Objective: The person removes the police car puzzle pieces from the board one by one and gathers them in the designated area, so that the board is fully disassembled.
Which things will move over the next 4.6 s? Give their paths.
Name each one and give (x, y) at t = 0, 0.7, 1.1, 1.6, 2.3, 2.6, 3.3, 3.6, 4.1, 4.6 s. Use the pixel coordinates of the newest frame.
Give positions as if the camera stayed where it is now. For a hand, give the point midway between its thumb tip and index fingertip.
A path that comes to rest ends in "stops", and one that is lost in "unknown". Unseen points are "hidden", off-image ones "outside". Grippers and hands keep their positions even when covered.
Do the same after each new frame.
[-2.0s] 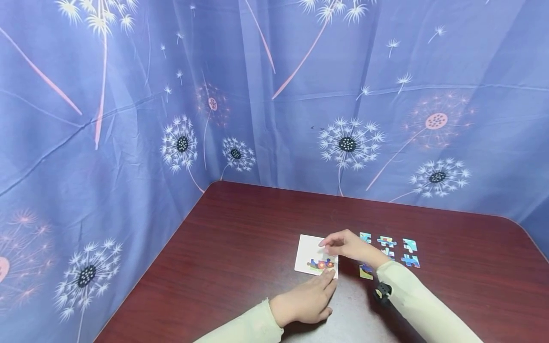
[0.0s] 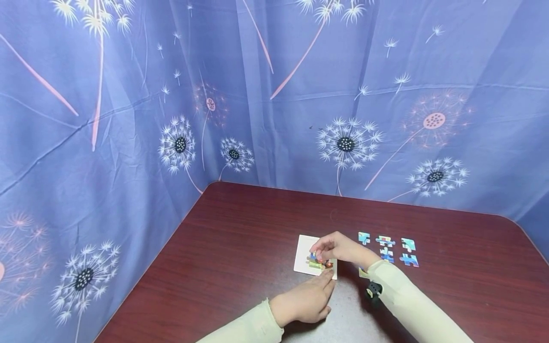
blue and yellow edge puzzle piece: (315, 261) (333, 253) (350, 253) (371, 254) (390, 273) stops
right hand: (318, 256) (337, 248) (352, 248) (376, 251) (393, 268) (395, 271) (395, 272) (395, 272) (393, 269) (375, 258)

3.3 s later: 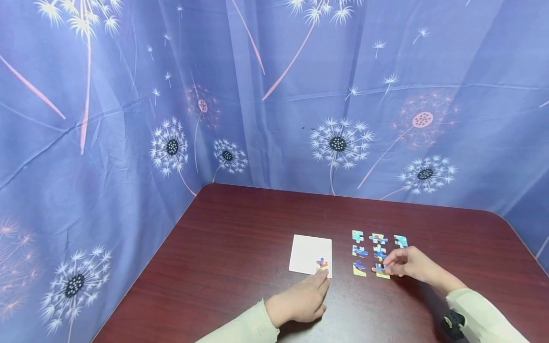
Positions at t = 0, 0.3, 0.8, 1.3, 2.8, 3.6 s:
right hand: (388, 269) (388, 269) (386, 266) (368, 256) (325, 258) (325, 264)

